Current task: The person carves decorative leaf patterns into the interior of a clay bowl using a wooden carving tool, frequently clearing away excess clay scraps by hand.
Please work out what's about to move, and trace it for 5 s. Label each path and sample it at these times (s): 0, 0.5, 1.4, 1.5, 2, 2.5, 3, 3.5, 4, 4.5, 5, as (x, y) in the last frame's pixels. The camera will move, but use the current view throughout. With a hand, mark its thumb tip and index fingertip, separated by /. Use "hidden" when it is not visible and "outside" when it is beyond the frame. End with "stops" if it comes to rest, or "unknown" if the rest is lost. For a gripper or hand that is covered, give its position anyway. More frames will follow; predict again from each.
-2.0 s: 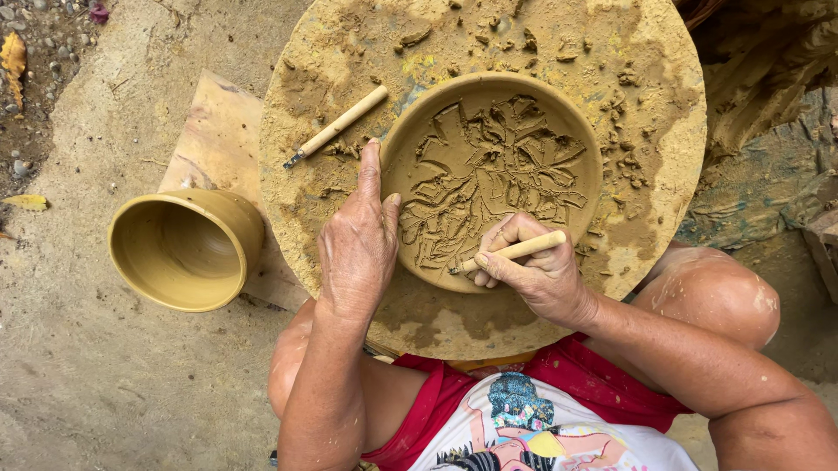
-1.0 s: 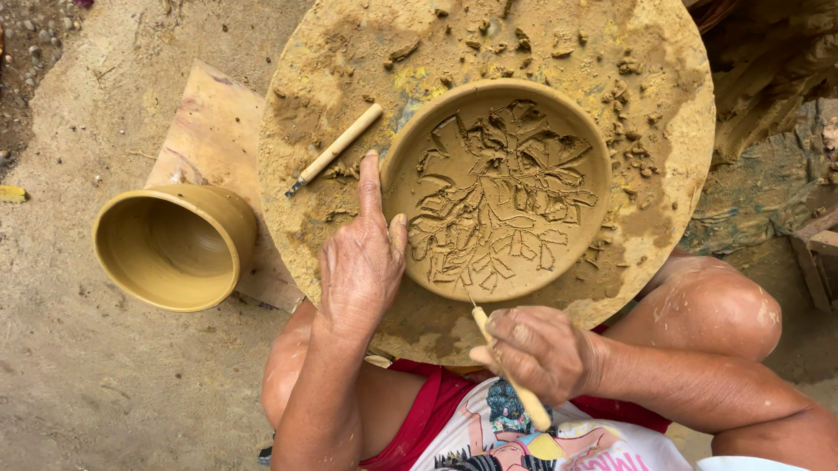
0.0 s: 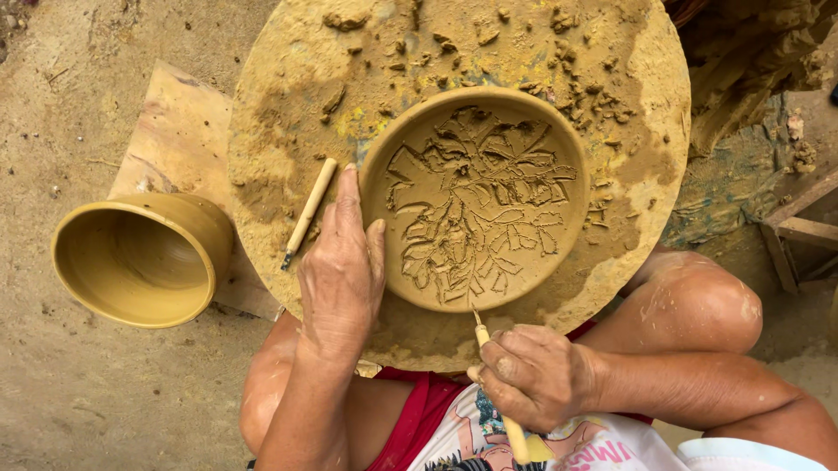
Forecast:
wooden carving tool: (500, 390) (490, 370) (494, 357) (495, 358) (616, 252) (591, 211) (533, 226) (527, 226) (521, 225) (520, 224) (535, 213)
left hand: (381, 224)/(342, 163) (378, 240)/(338, 162) (381, 246)/(333, 169) (383, 247)/(333, 171) (434, 236)/(406, 174) (433, 227)/(398, 228) (363, 208)/(337, 161) (363, 205)/(339, 158) (363, 206)/(339, 160) (363, 209)/(337, 162) (368, 211)/(339, 160)
right hand: (476, 378)/(485, 368) (482, 371)/(477, 349) (485, 350)/(485, 335) (492, 363)/(487, 338) (589, 265)/(593, 250) (560, 219)/(560, 215) (506, 235)/(515, 235) (502, 232)/(513, 235) (498, 229)/(512, 237) (501, 228)/(515, 234) (519, 215)/(524, 225)

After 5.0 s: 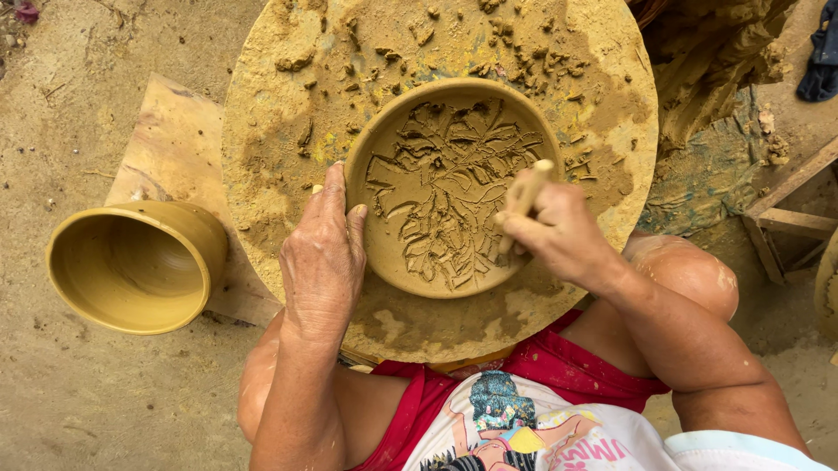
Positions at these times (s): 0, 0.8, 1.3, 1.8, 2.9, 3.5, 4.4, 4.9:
wooden carving tool: (522, 207) (482, 340) (481, 337) (484, 333) (556, 259) (525, 344) (487, 347) (491, 341)
shallow carved clay bowl: (453, 187) (452, 196) (452, 197) (452, 195) (452, 205) (452, 205) (460, 197) (458, 193)
left hand: (362, 208)/(333, 159) (360, 216)/(331, 161) (362, 225)/(329, 170) (361, 225)/(330, 172) (462, 259)/(472, 225) (382, 210)/(366, 182) (373, 229)/(337, 167) (369, 226)/(336, 167)
right hand: (507, 209)/(512, 218) (482, 350)/(475, 326) (481, 340)/(472, 319) (486, 344)/(477, 315) (527, 271)/(532, 259) (492, 332)/(507, 330) (468, 335)/(475, 328) (484, 338)/(485, 324)

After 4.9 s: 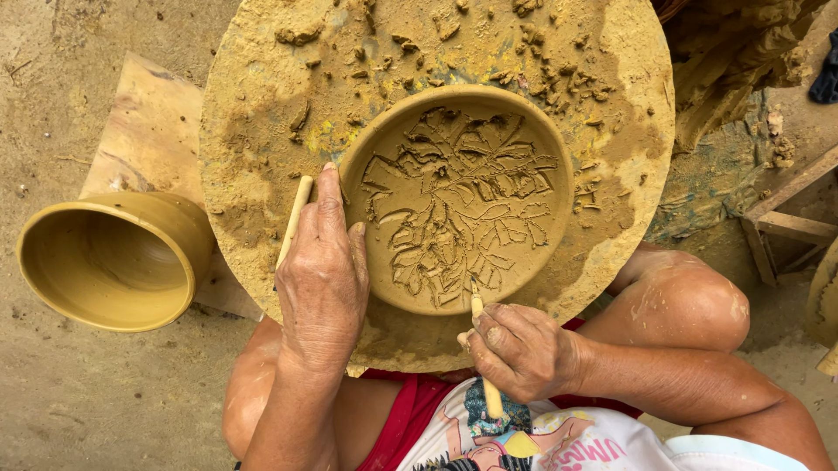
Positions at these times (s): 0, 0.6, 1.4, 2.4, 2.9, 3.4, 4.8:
wooden carving tool: (484, 353) (559, 245) (520, 210) (476, 210) (455, 199) stops
shallow carved clay bowl: (456, 199) (461, 221) (452, 208) (462, 207) (460, 201) (459, 201) (468, 198)
round pottery wheel: (437, 153) (441, 169) (438, 168) (442, 171) (442, 169) (435, 171) (443, 174)
left hand: (357, 229)/(321, 164) (368, 220)/(317, 164) (362, 210)/(330, 168) (367, 217)/(318, 153) (364, 219)/(325, 150) (361, 219)/(324, 151) (363, 213)/(333, 146)
right hand: (476, 348)/(479, 335) (528, 252)/(534, 247) (506, 223)/(513, 200) (462, 231)/(456, 217) (443, 214)/(449, 189) stops

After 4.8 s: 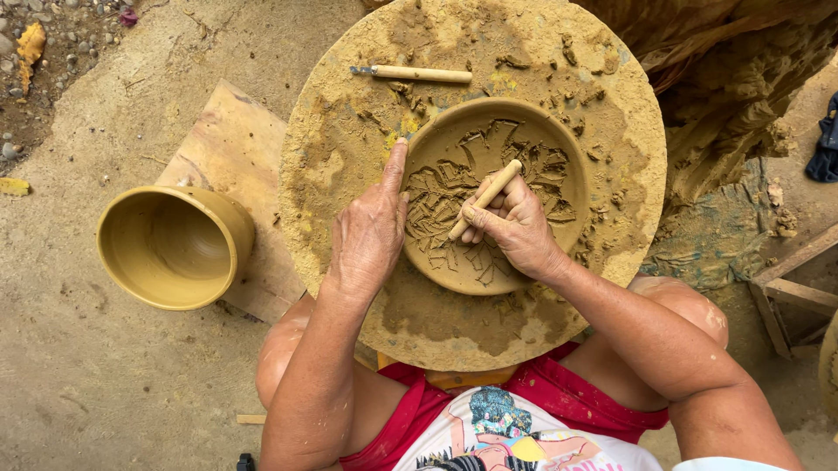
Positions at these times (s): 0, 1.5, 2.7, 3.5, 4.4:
wooden carving tool: (483, 201) (479, 303) (513, 303) (480, 207) (473, 206)
left hand: (406, 201)/(395, 141) (402, 203)/(392, 143) (428, 202)/(407, 197) (403, 202)/(397, 154) (401, 200)/(396, 156)
right hand: (471, 207)/(476, 197) (459, 295)/(474, 294) (481, 290)/(495, 292) (469, 212)/(475, 199) (464, 213)/(468, 199)

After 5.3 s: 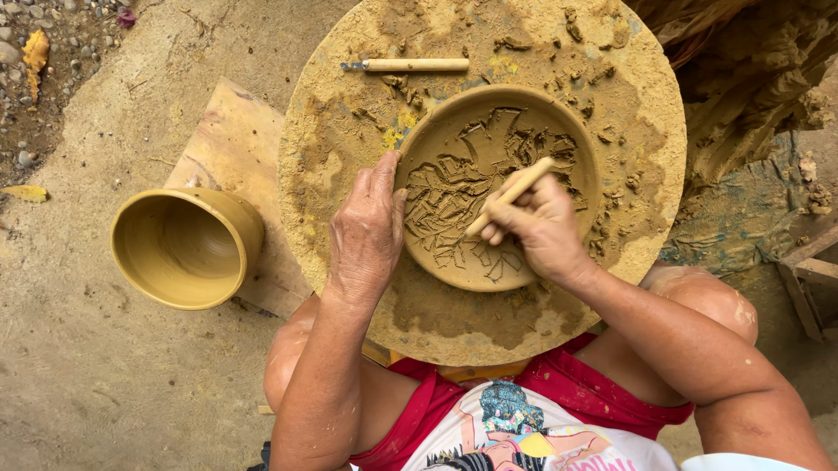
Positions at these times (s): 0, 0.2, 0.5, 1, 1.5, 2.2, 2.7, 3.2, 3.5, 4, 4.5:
wooden carving tool: (509, 196) (541, 203) (553, 263) (480, 313) (478, 310) (549, 216) (582, 191) (545, 184) (503, 196) (502, 195) (482, 289)
round pottery wheel: (482, 167) (482, 167) (482, 167) (482, 167) (482, 167) (482, 167) (505, 181) (499, 183) (482, 183) stops
left hand: (403, 198)/(392, 154) (444, 202)/(423, 172) (430, 194)/(422, 187) (399, 194)/(388, 150) (398, 194)/(386, 151) (427, 195)/(411, 184) (440, 229)/(442, 199) (396, 176)/(379, 188) (402, 181)/(389, 148) stops
right hand: (501, 197)/(507, 186) (516, 201)/(526, 192) (513, 266)/(526, 255) (464, 319)/(466, 305) (460, 308)/(467, 299) (520, 215)/(525, 213) (550, 192)/(561, 201) (525, 191)/(529, 187) (486, 202)/(495, 198) (484, 203)/(494, 198) (465, 292)/(473, 284)

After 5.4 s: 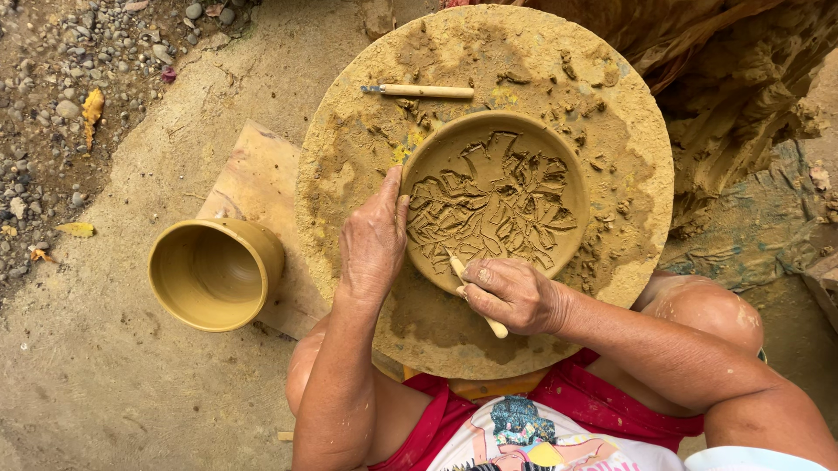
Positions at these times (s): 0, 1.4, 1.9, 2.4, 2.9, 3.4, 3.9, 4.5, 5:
wooden carving tool: (477, 294) (519, 255) (494, 202) (495, 200) (487, 197) (503, 204) (522, 192) (486, 199) (483, 196)
left hand: (406, 198)/(395, 164) (406, 195)/(396, 159) (408, 196)/(398, 158) (409, 196)/(400, 158) (409, 195)/(399, 159) (410, 195)/(400, 159) (450, 216)/(439, 203) (409, 212)/(398, 179) (409, 212)/(397, 177)
right hand: (468, 298)/(468, 285) (489, 261)/(497, 259) (480, 206)/(495, 192) (483, 207)/(496, 192) (476, 204)/(484, 190) (493, 205)/(503, 195) (510, 195)/(516, 186) (471, 209)/(475, 193) (469, 206)/(474, 192)

